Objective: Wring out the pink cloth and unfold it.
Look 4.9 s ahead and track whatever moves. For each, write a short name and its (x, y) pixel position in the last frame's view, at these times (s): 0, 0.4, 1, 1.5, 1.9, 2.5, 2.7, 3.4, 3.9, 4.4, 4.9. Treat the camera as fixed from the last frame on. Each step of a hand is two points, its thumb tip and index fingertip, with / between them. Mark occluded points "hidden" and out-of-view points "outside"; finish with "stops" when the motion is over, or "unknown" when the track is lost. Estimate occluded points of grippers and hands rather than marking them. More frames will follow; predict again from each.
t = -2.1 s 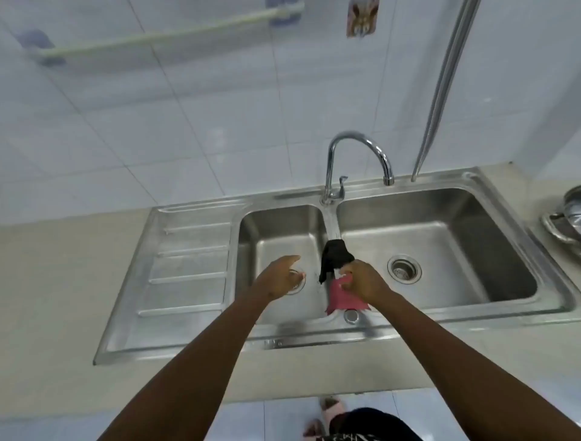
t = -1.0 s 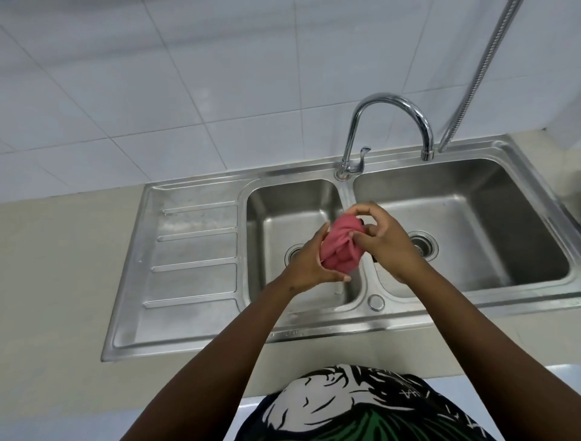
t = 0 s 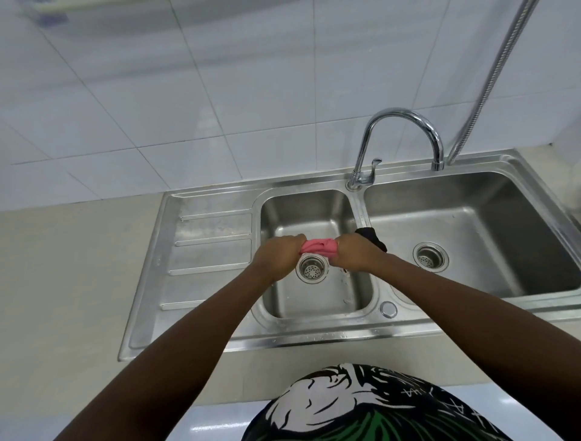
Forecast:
pink cloth: (320, 246) (318, 245) (322, 244) (322, 240) (324, 241) (327, 238) (329, 238) (325, 259) (316, 270) (311, 261) (324, 255)
left hand: (304, 247)/(299, 246) (307, 254)/(307, 260) (306, 245)/(304, 244) (317, 248)/(308, 254) (315, 240)/(309, 250) (309, 237)/(311, 236) (317, 235)/(312, 236) (317, 260)/(310, 256) (306, 232)/(312, 242) (315, 231)/(308, 245) (307, 216)/(317, 217)
right hand: (332, 260)/(342, 260) (334, 259)/(330, 243) (330, 244)/(342, 252) (334, 253)/(338, 240) (334, 244)/(342, 240) (328, 263)/(336, 257) (325, 259)/(334, 258) (340, 243)/(335, 249) (331, 268)/(318, 253) (328, 259)/(338, 254) (337, 253)/(354, 244)

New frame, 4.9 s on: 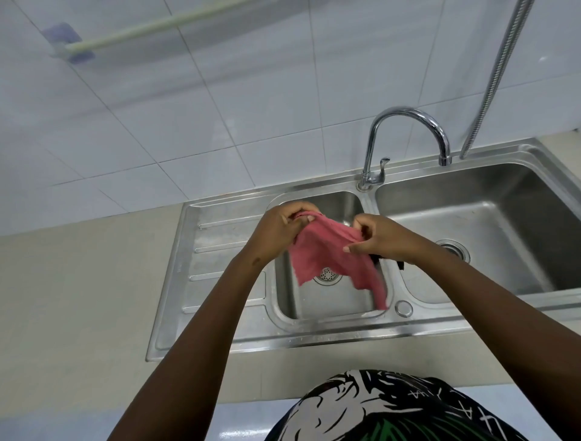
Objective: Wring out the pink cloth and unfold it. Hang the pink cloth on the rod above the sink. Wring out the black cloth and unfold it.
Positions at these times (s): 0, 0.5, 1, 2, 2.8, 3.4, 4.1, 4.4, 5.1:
pink cloth: (330, 253) (321, 247) (329, 234) (233, 97) (217, 64) (194, 64) (170, 68) (165, 66) (160, 69)
left hand: (312, 216)/(321, 216) (283, 233)/(281, 229) (262, 224)/(270, 222) (126, 66)/(127, 53) (113, 2)/(101, 9) (83, 50)/(102, 35) (64, 63)/(73, 35) (56, 80)/(67, 53) (174, 94)/(171, 67)
right hand: (344, 251)/(360, 242) (358, 234)/(371, 237) (375, 200)/(375, 206) (272, 17)/(256, 7) outside (219, 1)/(220, 2) (205, 19)/(195, 14) (207, 34)/(187, 3) (251, 65)/(238, 38)

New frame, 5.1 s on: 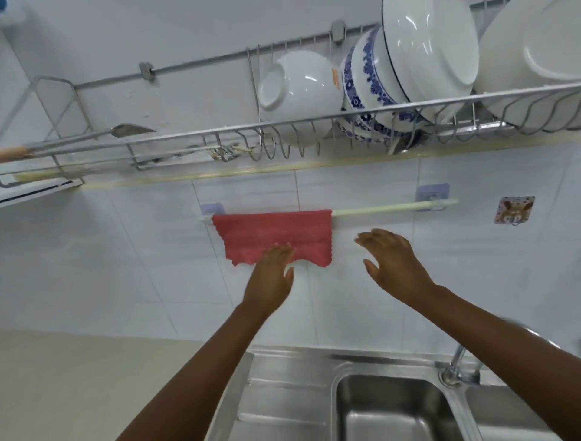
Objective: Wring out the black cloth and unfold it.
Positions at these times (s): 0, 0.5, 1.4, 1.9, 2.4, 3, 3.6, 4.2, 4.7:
left hand: (290, 273)/(293, 251) (406, 422)/(407, 398) outside outside outside outside outside outside outside
right hand: (367, 265)/(359, 244) outside/(465, 413) outside outside outside/(479, 436) outside outside outside outside

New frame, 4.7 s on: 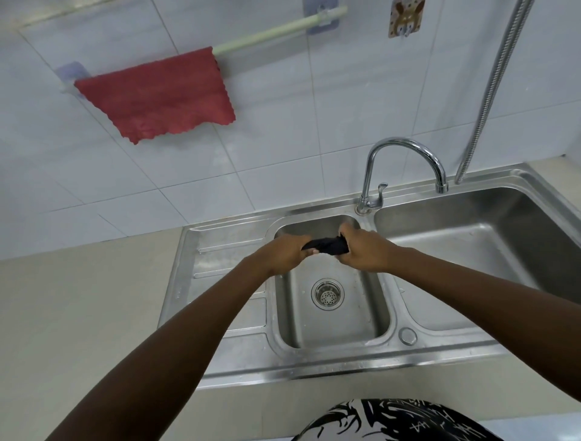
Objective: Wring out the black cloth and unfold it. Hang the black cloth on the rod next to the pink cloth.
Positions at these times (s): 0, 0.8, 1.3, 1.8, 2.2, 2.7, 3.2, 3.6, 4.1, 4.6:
black cloth: (327, 246) (326, 243) (323, 249) (323, 268) (329, 270) (330, 274) (345, 287) (323, 272) (329, 283) (312, 254)
left hand: (316, 248)/(309, 253) (306, 240)/(307, 236) (308, 247)/(306, 244) (306, 264)/(309, 259) (306, 264)/(308, 277) (316, 273)/(315, 268) (309, 244)/(308, 250) (305, 288)/(303, 272) (264, 251)/(269, 251) (238, 241)/(248, 244)
right hand: (338, 255)/(343, 244) (334, 258)/(342, 255) (324, 267)/(331, 264) (334, 256)/(335, 256) (337, 257)/(329, 250) (336, 251)/(340, 251) (340, 260)/(340, 250) (359, 230)/(357, 230) (377, 242)/(373, 247) (373, 220)/(372, 229)

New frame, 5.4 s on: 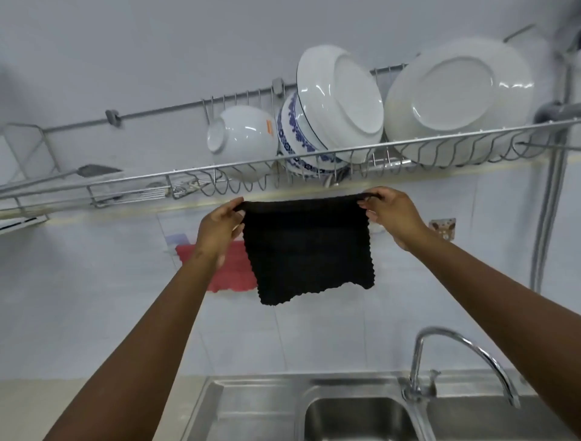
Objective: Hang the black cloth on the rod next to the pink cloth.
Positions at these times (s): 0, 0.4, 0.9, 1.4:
black cloth: (309, 247) (312, 260) stops
left hand: (243, 218)/(243, 202) (265, 238)/(270, 233) (262, 228)/(253, 245) (248, 245)/(253, 250)
right hand: (367, 201)/(358, 199) (349, 230)/(349, 231) (355, 230)/(363, 232) (358, 232)/(366, 232)

